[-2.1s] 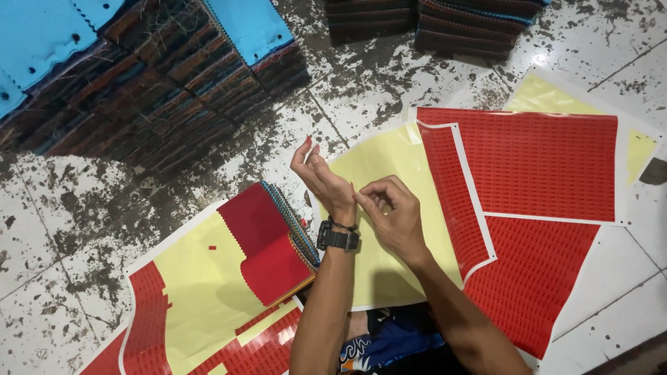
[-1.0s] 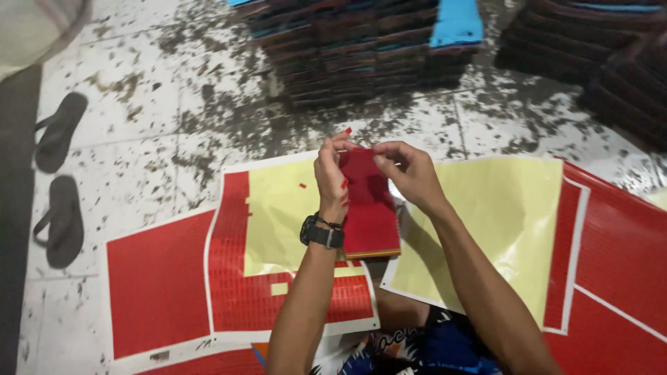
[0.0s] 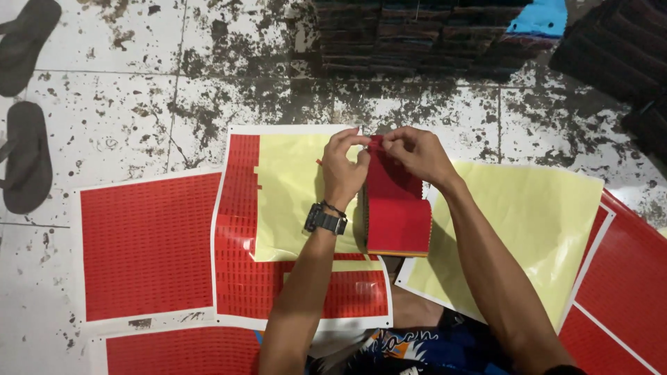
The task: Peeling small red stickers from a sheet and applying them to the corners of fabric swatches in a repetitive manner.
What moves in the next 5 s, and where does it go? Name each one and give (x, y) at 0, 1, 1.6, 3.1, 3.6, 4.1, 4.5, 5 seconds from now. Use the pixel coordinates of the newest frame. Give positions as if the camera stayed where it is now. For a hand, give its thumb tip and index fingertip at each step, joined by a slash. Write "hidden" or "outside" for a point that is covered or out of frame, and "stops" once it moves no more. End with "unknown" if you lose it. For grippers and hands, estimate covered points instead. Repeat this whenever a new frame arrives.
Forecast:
left hand: (363, 156)/(369, 143) (371, 160)/(369, 148) (371, 159)/(373, 135) (372, 157)/(370, 152) (372, 161)/(375, 149) (361, 155)/(363, 127) (357, 151)/(354, 117) (364, 148)/(363, 119)
right hand: (387, 145)/(384, 141) (382, 143)/(385, 148) (389, 140)/(390, 137) (384, 145)/(388, 148) (391, 144)/(394, 126) (394, 137)/(399, 145) (386, 160)/(383, 151) (385, 148)/(383, 149)

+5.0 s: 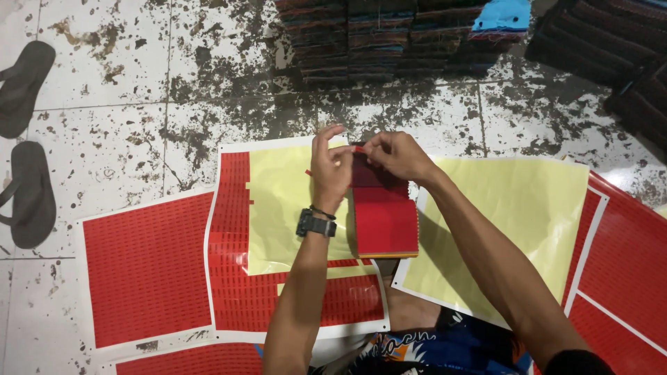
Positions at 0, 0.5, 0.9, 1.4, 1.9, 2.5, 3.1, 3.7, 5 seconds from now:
left hand: (346, 155)/(341, 127) (356, 162)/(353, 159) (357, 164)/(357, 156) (346, 159)/(349, 142) (338, 147)/(335, 132) (354, 160)/(354, 156) (356, 165)/(359, 154) (342, 138)/(344, 128) (353, 169)/(358, 153)
right hand: (367, 152)/(366, 153) (365, 149)/(369, 153) (366, 153)/(370, 153) (375, 147)/(374, 142) (372, 165)/(369, 156) (365, 149)/(363, 150) (381, 146)/(382, 144) (375, 188)/(372, 178) (362, 163)/(379, 149)

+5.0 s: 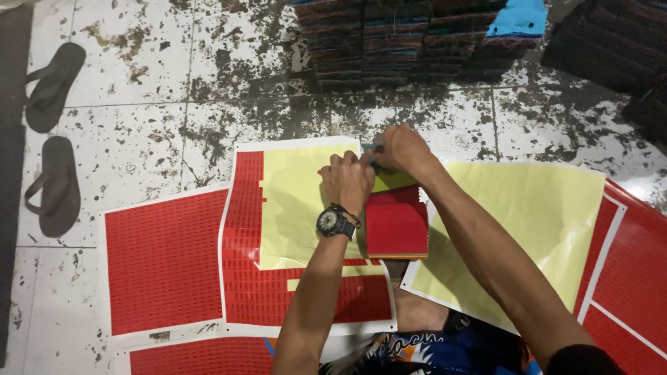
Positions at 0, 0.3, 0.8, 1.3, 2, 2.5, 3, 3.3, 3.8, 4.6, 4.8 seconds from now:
small red sticker: hidden hidden hidden (370, 174) (376, 141) (379, 138) (372, 151) (372, 150) (371, 150) hidden hidden
small red sticker: hidden hidden hidden hidden hidden hidden hidden hidden hidden (373, 176) (376, 160)
left hand: (365, 169)/(370, 154) (365, 165)/(371, 152) (358, 133)/(366, 122) (347, 133)/(348, 128) (366, 165)/(364, 142) (373, 162)/(375, 161) (360, 162)/(363, 157) (363, 169)/(369, 159) (360, 165)/(365, 150) (345, 125)/(358, 118) (337, 133)/(337, 128)
right hand: (373, 164)/(390, 151) (383, 148)/(382, 144) (377, 178)/(370, 173) (375, 177)/(372, 174) (384, 144)/(383, 142) (383, 139)/(382, 137) (375, 151)/(376, 151) (372, 155)/(377, 157) (386, 145)/(389, 150) (376, 178)/(373, 175) (383, 162)/(377, 163)

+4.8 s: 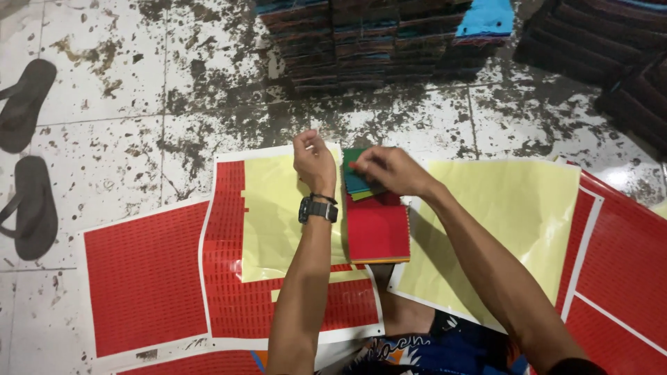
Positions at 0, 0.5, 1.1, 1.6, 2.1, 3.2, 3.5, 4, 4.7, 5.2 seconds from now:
left hand: (315, 138)/(314, 134) (347, 170)/(343, 169) (345, 172)/(347, 158) (344, 174)/(345, 160) (347, 159)/(360, 153) (335, 159)/(362, 168) (355, 182)/(364, 178) (344, 181)/(334, 163) (362, 191)/(344, 169) (345, 204)/(334, 175)
right hand: (360, 166)/(356, 167) (353, 153)/(358, 152) (360, 162)/(366, 158) (365, 151)/(367, 148) (374, 177)/(375, 174) (381, 198)/(375, 188) (395, 252)/(387, 245) (397, 201)/(398, 193) (391, 186)/(403, 164) (406, 178)/(418, 147)

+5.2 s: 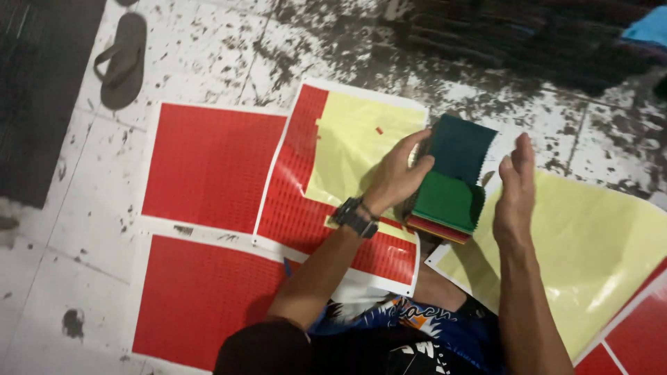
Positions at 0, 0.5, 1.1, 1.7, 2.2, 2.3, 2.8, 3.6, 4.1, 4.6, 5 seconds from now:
partly peeled red sticker sheet: (344, 184) (343, 182) (330, 169) (331, 169) (328, 168) stops
left hand: (432, 164)/(429, 133) (360, 251)/(367, 211) (336, 232)/(312, 179) (328, 221)/(320, 184) (329, 210)/(317, 181) (328, 205)/(316, 184) (322, 210)/(305, 172) (326, 212)/(317, 177) (327, 209)/(312, 172) (314, 194)/(289, 167) (330, 204)/(308, 171)
right hand: (506, 162)/(529, 137) (379, 245)/(373, 221) (325, 209)/(330, 192) (328, 200)/(328, 196) (330, 189)/(335, 189) (334, 194)/(335, 189) (326, 196)/(331, 183) (327, 204)/(331, 187) (324, 193)/(328, 189) (336, 201)/(326, 179) (365, 177)/(345, 165)

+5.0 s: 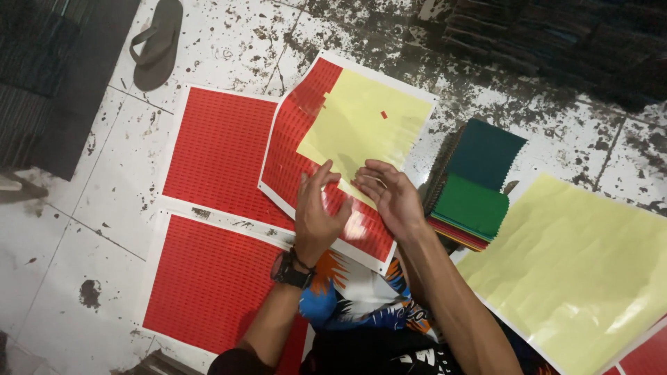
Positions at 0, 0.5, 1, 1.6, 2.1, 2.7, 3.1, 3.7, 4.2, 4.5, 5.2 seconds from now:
left hand: (350, 198)/(331, 163) (348, 207)/(336, 171) (345, 208)/(335, 172) (345, 209)/(337, 171) (346, 211)/(340, 169) (367, 200)/(380, 188) (318, 188)/(300, 168) (336, 200)/(325, 174) (336, 197)/(322, 170) (338, 198)/(314, 171) (336, 196)/(298, 163)
right hand: (386, 174)/(367, 161) (404, 163)/(388, 153) (364, 205)/(360, 193) (368, 200)/(365, 197) (363, 196)/(365, 200) (371, 189)/(369, 196) (332, 191)/(342, 177) (340, 197)/(348, 181) (343, 195)/(347, 187) (356, 182)/(355, 182) (353, 181)/(345, 178)

